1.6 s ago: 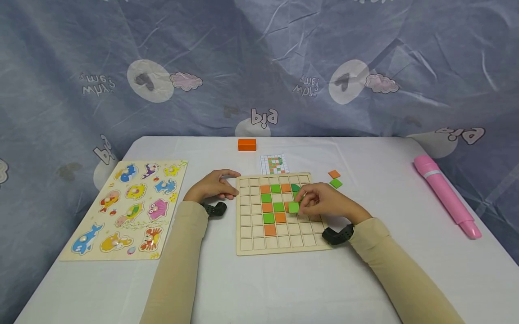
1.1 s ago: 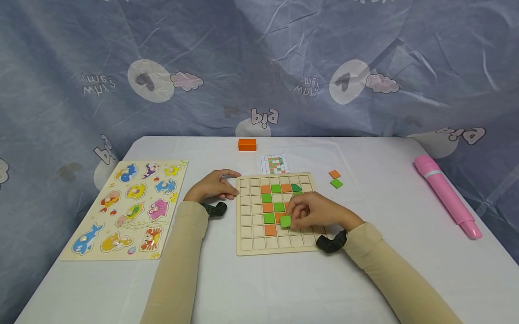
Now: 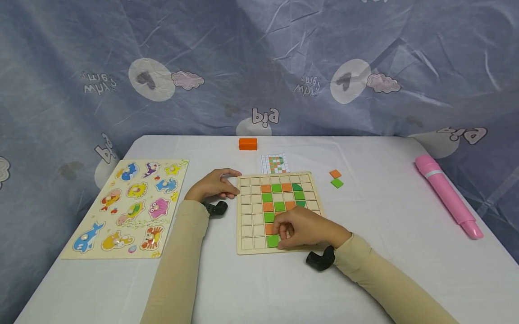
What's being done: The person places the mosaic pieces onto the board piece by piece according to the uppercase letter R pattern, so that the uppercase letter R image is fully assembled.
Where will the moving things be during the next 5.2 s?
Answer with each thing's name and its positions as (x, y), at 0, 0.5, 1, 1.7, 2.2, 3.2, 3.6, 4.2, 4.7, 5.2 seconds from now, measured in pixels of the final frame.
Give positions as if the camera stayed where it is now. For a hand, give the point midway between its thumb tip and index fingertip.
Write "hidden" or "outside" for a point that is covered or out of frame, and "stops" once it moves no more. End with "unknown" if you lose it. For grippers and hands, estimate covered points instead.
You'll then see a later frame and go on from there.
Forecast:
orange square tile: (335, 174) (335, 174) (335, 174) (335, 174) (335, 174) (335, 174) (337, 174) (336, 174) (333, 179) (325, 200)
right hand: (285, 243) (283, 244) (284, 242) (310, 195) (338, 174) (346, 172) (346, 173) (345, 175) (344, 181) (336, 203)

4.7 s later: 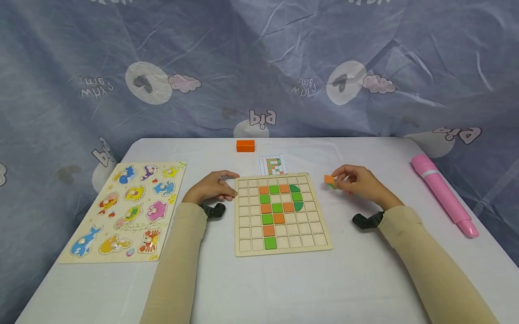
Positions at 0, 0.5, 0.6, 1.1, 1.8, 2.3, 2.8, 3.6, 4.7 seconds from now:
orange square tile: (329, 179) (322, 200) (321, 204) (317, 215) (311, 234) (309, 239) stops
right hand: (341, 182) (333, 203) (331, 207) (329, 218) (323, 237) (320, 242) (320, 242) (333, 203) (345, 182)

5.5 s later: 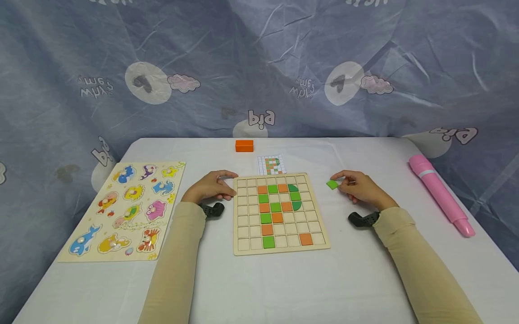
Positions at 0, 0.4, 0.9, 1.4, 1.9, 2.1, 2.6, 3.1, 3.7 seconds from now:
green square tile: (332, 184) (332, 185) (332, 187) (329, 187) (320, 191) (315, 194) (303, 208) (293, 225) (291, 227)
right hand: (341, 184) (342, 186) (342, 189) (340, 190) (331, 192) (325, 197) (315, 211) (305, 227) (302, 230)

